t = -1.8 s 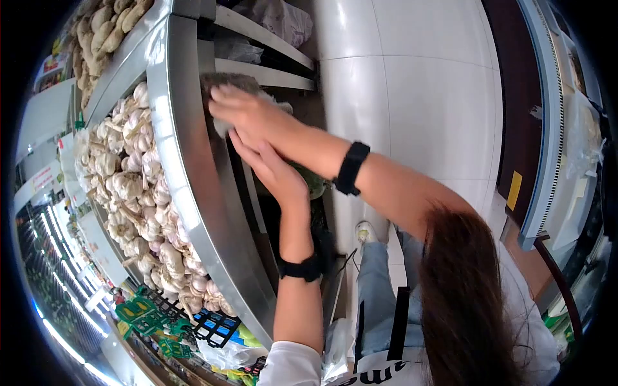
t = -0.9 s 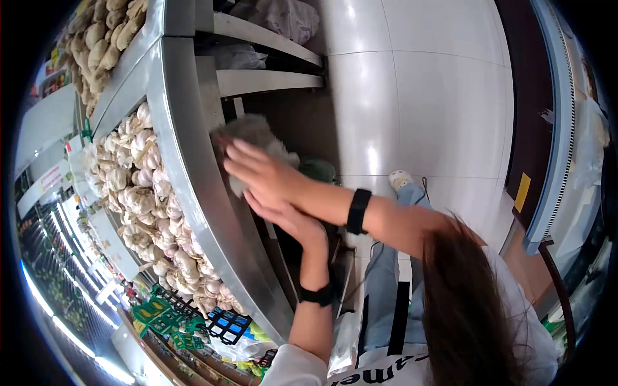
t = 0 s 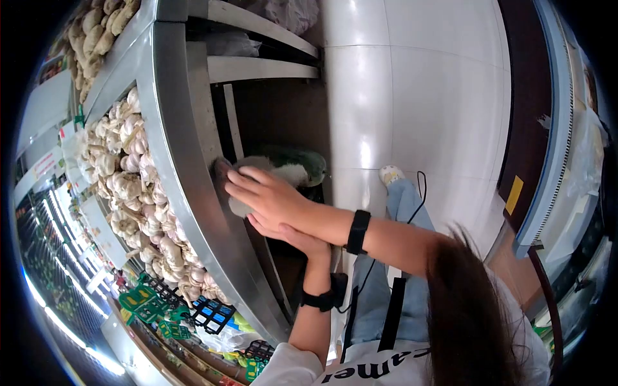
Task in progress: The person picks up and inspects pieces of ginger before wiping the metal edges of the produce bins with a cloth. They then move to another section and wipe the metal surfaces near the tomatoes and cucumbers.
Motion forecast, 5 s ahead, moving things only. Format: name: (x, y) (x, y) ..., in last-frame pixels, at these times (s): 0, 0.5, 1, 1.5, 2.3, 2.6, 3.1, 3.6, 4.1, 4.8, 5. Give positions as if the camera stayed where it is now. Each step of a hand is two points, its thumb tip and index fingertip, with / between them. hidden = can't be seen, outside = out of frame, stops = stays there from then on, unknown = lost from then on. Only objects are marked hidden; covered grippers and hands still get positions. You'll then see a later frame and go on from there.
grey cleaning cloth: (257, 181) (261, 188) (275, 217) (271, 202) (279, 248) (278, 213) (256, 135) (263, 172) (256, 140) (261, 159) (275, 196)
left hand: (275, 224)/(251, 209) (273, 231)/(250, 211) (294, 253)/(294, 227) (281, 239)/(257, 217) (307, 276)/(278, 259) (288, 241)/(273, 219) (255, 151)/(258, 140) (270, 196)/(253, 186) (264, 165)/(248, 147) (269, 184)/(252, 171) (287, 228)/(269, 215)
right hand: (248, 207)/(229, 184) (246, 210)/(225, 185) (267, 245)/(247, 228) (255, 216)/(236, 201) (288, 255)/(268, 237) (276, 217)/(256, 207) (246, 135)/(234, 125) (256, 173)/(246, 162) (250, 144)/(241, 132) (256, 162)/(240, 146) (269, 213)/(258, 198)

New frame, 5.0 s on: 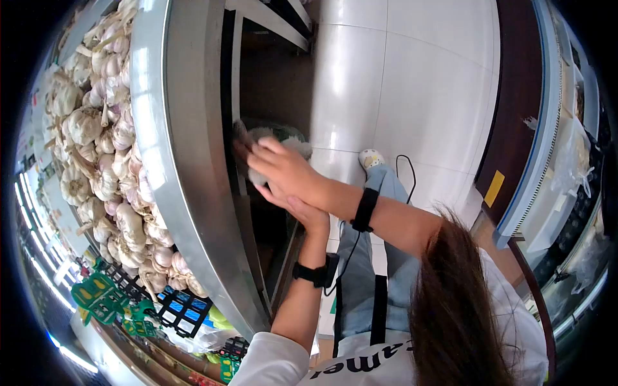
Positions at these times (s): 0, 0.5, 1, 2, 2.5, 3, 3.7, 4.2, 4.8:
grey cleaning cloth: (270, 154) (277, 135) (286, 185) (280, 253) (284, 277) (281, 289) (287, 315) (279, 314) (284, 309)
left hand: (285, 195)/(257, 181) (290, 171)/(256, 160) (300, 214)/(273, 200) (292, 282)/(275, 267) (297, 302)/(284, 286) (295, 312)/(284, 301) (298, 326)/(288, 317) (291, 329)/(276, 322) (296, 326)/(282, 316)
right hand: (260, 176)/(249, 155) (264, 155)/(248, 138) (278, 197)/(262, 183) (278, 263)/(266, 257) (290, 288)/(280, 286) (282, 302)/(270, 301) (290, 318)/(277, 318) (280, 320)/(268, 320) (283, 313)/(268, 315)

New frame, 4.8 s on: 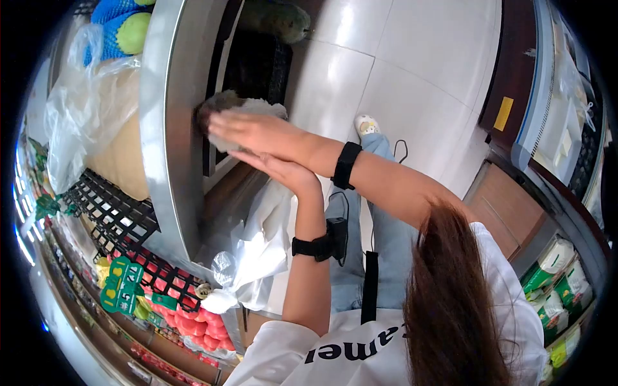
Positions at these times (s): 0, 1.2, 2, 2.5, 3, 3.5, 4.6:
grey cleaning cloth: (241, 118) (405, 259) (412, 315) (355, 329) (369, 337) (381, 343) (345, 356)
left hand: (256, 152)/(231, 151) (411, 252)/(402, 239) (355, 332)/(349, 317) (291, 330)/(287, 317) (274, 331)/(270, 318) (309, 343)/(303, 333) (250, 348)/(235, 353)
right hand: (236, 136)/(208, 124) (393, 266)/(417, 246) (407, 316)/(424, 305) (350, 331)/(366, 319) unknown

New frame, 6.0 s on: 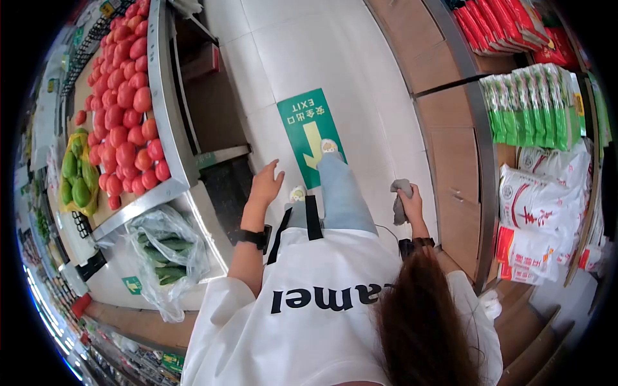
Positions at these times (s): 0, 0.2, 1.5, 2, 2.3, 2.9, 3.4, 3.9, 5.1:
grey cleaning cloth: (401, 197) (387, 225) (327, 293) (276, 314) (254, 320) (227, 330) (149, 303) (102, 261) (114, 223)
left hand: (282, 170)/(276, 158) (280, 202)/(274, 190) (255, 283)/(254, 270) (238, 307)/(238, 298) (229, 324)/(229, 317) (172, 314)/(170, 311) (119, 271)/(118, 264) (102, 257)/(100, 250) (106, 237)/(105, 232)
right hand: (397, 187)/(406, 182) (386, 217)/(395, 210) (326, 289)/(337, 283) (274, 311)/(285, 307) (250, 319)/(260, 314) (223, 328)/(232, 323) (146, 304)/(150, 297) (106, 264)/(98, 258) (114, 230)/(114, 224)

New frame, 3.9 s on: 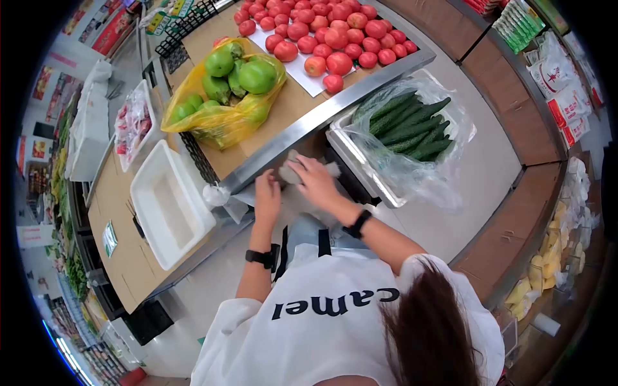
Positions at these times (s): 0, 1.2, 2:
grey cleaning cloth: (295, 171) (322, 116) hidden
left hand: (278, 184)/(274, 170) (313, 128)/(320, 111) (318, 120)/(330, 102)
right hand: (298, 183)/(290, 160) (311, 136)/(321, 118) (322, 120)/(327, 104)

